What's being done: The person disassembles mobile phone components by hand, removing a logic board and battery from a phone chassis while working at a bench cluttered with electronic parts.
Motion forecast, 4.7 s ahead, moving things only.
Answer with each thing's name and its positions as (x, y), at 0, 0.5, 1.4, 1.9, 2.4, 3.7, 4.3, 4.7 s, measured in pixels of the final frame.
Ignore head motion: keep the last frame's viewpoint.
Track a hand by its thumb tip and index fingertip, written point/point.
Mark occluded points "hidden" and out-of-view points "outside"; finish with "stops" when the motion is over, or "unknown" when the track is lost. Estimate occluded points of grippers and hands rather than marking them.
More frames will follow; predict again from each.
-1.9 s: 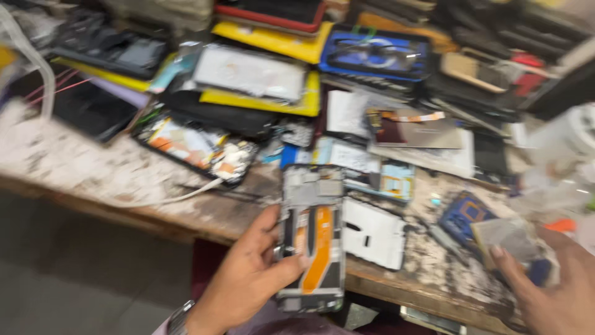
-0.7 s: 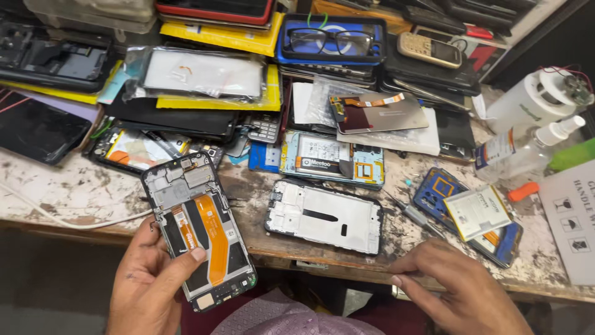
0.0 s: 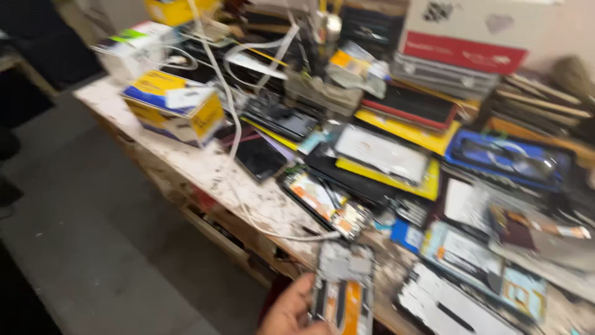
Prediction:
phone chassis with orange flex cable: (342, 305) (345, 315) (326, 287) (330, 282) (330, 279) (317, 289) (314, 254) (333, 268)
left hand: (324, 319)/(329, 277) (330, 333)/(338, 288) (328, 301)/(332, 267) (325, 303)/(327, 258) (325, 298)/(327, 257) (311, 310)/(314, 264) (312, 277)/(315, 246) (325, 287)/(326, 256)
right hand: (467, 309)/(470, 300) outside outside outside outside outside/(486, 318) outside outside

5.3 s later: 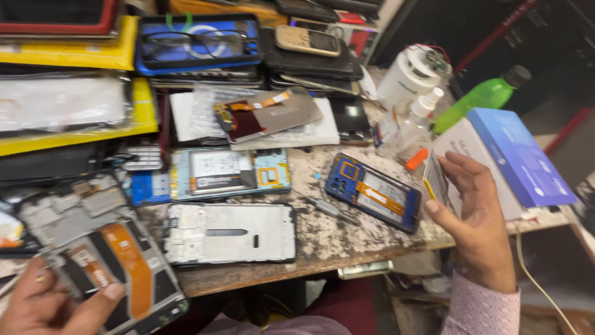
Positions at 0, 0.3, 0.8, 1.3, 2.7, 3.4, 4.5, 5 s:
phone chassis with orange flex cable: (102, 261) (125, 265) (119, 268) (127, 267) (120, 269) (136, 277) (204, 300) (202, 303)
silver phone battery with yellow edge: (434, 181) (388, 197) (353, 216) stops
logic board with copper shield: hidden hidden hidden hidden hidden (257, 113) (199, 238) (205, 236)
reflective display panel with flex cable: (270, 114) (270, 114) (270, 114) (262, 115) (266, 120) (226, 135) stops
left hand: (117, 286)/(96, 245) (130, 291)/(104, 242) (114, 294)/(96, 239) (125, 290)/(107, 237) (118, 294)/(92, 226) (131, 304)/(121, 245) (194, 327)/(197, 267) (191, 331)/(195, 270)
right hand: (424, 206)/(449, 159) (377, 220)/(405, 173) (351, 207)/(368, 164) (249, 143)/(221, 103) (241, 137)/(259, 114) (271, 140)/(264, 100) (234, 232)/(226, 215) (239, 227)/(231, 210)

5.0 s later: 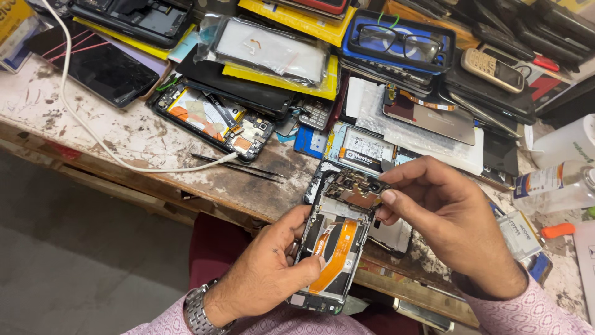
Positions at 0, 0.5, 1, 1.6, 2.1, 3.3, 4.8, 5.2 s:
phone chassis with orange flex cable: (333, 244) (330, 241) (331, 241) (335, 291) (332, 299) (330, 291) (351, 242) (349, 239)
logic board with copper shield: (356, 192) (349, 200) (346, 196) (343, 249) (341, 252) (333, 246) (331, 207) (328, 206)
left hand: (320, 259)/(333, 216) (320, 258)/(332, 215) (320, 259)/(331, 212) (316, 311)/(329, 241) (318, 248)/(344, 241) (327, 260)/(340, 253) (338, 214)/(336, 208) (334, 209)/(333, 205)
right hand: (391, 197)/(386, 181) (381, 205)/(375, 188) (377, 199)/(378, 183) (376, 250)/(370, 232) (374, 258)/(366, 235) (360, 239)/(350, 227) (337, 251)/(349, 243) (337, 247)/(342, 235)

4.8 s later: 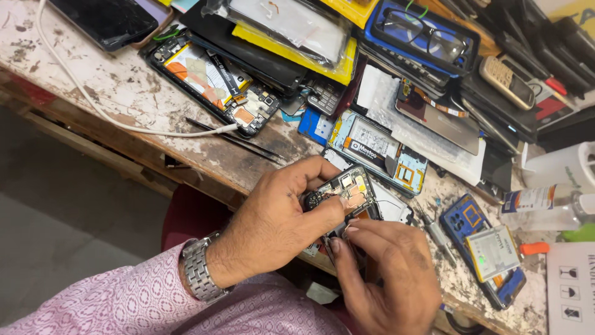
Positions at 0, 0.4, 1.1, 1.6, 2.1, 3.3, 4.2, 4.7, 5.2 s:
phone chassis with orange flex cable: (358, 233) (356, 229) (357, 228) (354, 217) (339, 212) (361, 236) (356, 236) (355, 233) (353, 222)
silver phone battery with yellow edge: (493, 252) (493, 252) (493, 252) (493, 252) (493, 252) (493, 252) (493, 252) (493, 252) (477, 255)
logic board with copper shield: (342, 194) (339, 192) (340, 191) (308, 179) (306, 174) (348, 200) (346, 201) (338, 192) (329, 181)
left hand: (350, 201)/(347, 195) (346, 196)/(343, 192) (346, 200)/(340, 191) (304, 170)/(304, 158) (293, 186)/(293, 167) (357, 208)/(358, 199) (354, 207)/(353, 200) (332, 206)/(338, 190) (328, 184)/(332, 171)
right hand: (340, 240)/(357, 233) (339, 235)/(349, 224) (343, 243)/(348, 231) (410, 262)/(407, 251) (355, 238)/(368, 224) (359, 234)/(367, 220) (358, 239)/(365, 216) (408, 254)/(424, 241) (477, 279)/(494, 244)

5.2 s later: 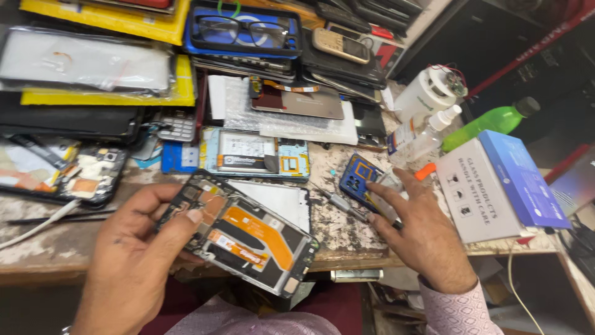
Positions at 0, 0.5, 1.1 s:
right hand: (374, 220)/(373, 186) (371, 207)/(384, 204) (363, 212)/(388, 190)

